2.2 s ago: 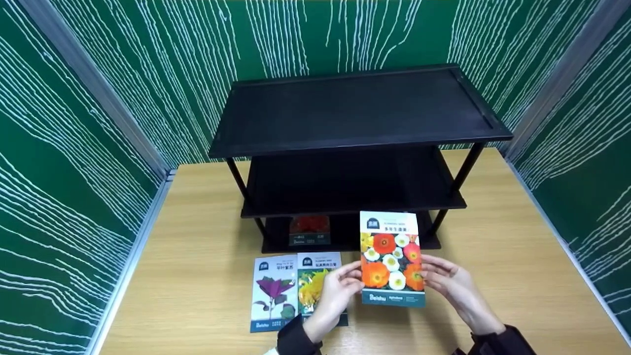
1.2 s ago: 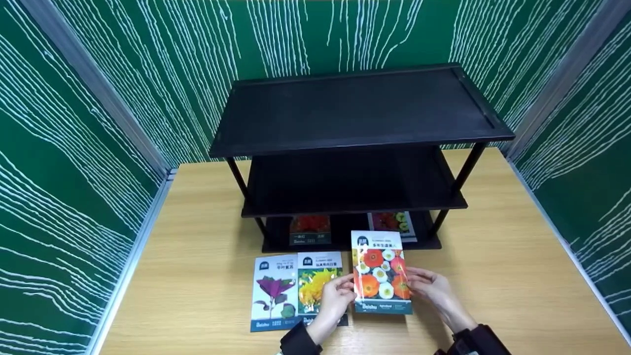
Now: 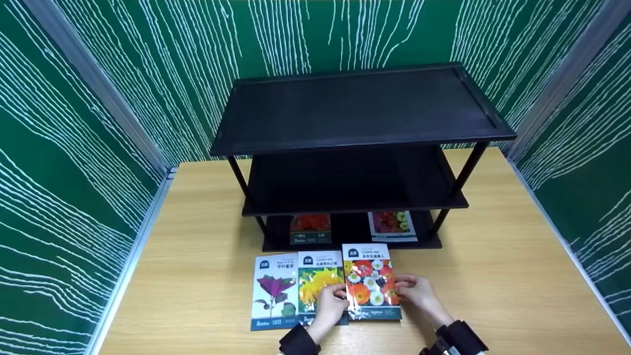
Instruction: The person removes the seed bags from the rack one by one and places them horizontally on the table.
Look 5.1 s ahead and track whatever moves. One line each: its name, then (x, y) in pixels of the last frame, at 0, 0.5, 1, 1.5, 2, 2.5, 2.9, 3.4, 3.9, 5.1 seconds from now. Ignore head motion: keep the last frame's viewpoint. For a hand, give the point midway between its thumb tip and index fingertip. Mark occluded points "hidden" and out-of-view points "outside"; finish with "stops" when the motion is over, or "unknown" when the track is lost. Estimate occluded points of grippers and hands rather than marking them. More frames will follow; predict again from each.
left hand: (358, 293) (360, 295) (358, 296) (358, 298) (357, 296) (346, 284) (334, 267) (325, 242) (316, 225) (314, 219)
right hand: (409, 283) (407, 283) (407, 286) (406, 288) (407, 289) (397, 280) (382, 262) (363, 242) (353, 227) (340, 219)

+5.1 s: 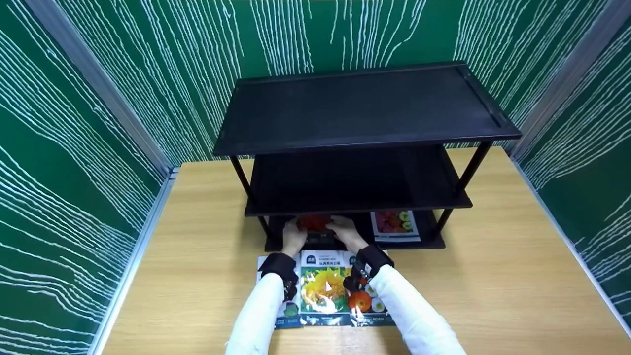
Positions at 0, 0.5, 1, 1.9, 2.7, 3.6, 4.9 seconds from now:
red salvia flower seed bag: (314, 223) (317, 224) (319, 224) (331, 224) (344, 228) (366, 243) (399, 265)
right hand: (343, 219) (347, 222) (351, 221) (365, 222) (381, 234) (403, 252) (436, 278)

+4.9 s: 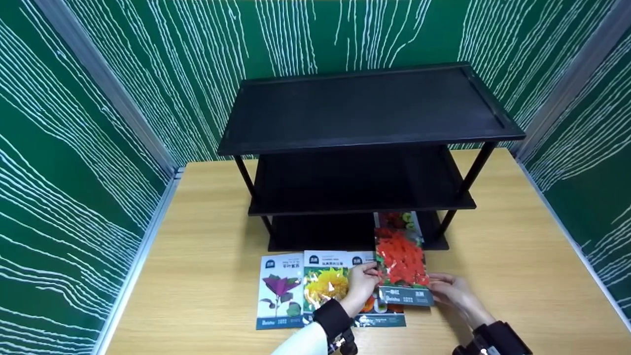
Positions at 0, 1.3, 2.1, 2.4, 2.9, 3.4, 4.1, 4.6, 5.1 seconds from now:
red salvia flower seed bag: (402, 266) (420, 286) stops
left hand: (393, 267) (408, 288) (413, 294) (413, 296) (409, 293) (402, 265) (396, 240) (391, 232) (387, 229)
right hand: (439, 279) (461, 299) (463, 298) (462, 298) (462, 292) (451, 269) (442, 242) (436, 231) (435, 227)

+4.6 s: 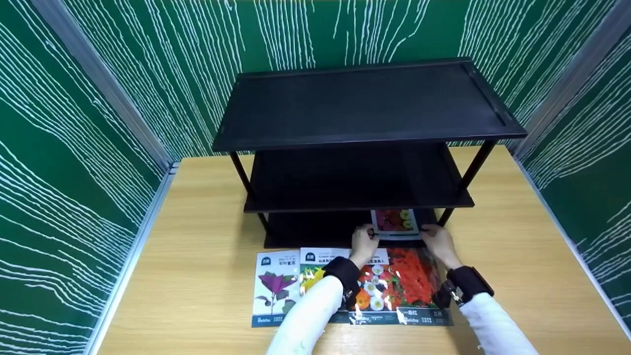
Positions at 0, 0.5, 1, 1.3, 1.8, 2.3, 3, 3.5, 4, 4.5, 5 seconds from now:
white seed bag with multicolored flowers: (394, 219) (394, 219) (392, 219) (392, 219) (393, 219) (396, 221) (401, 227) (407, 236) (418, 247) (431, 263) (443, 271)
right hand: (433, 228) (432, 225) (429, 228) (427, 229) (430, 228) (433, 232) (443, 241) (448, 253) (456, 268) (469, 287) (487, 294)

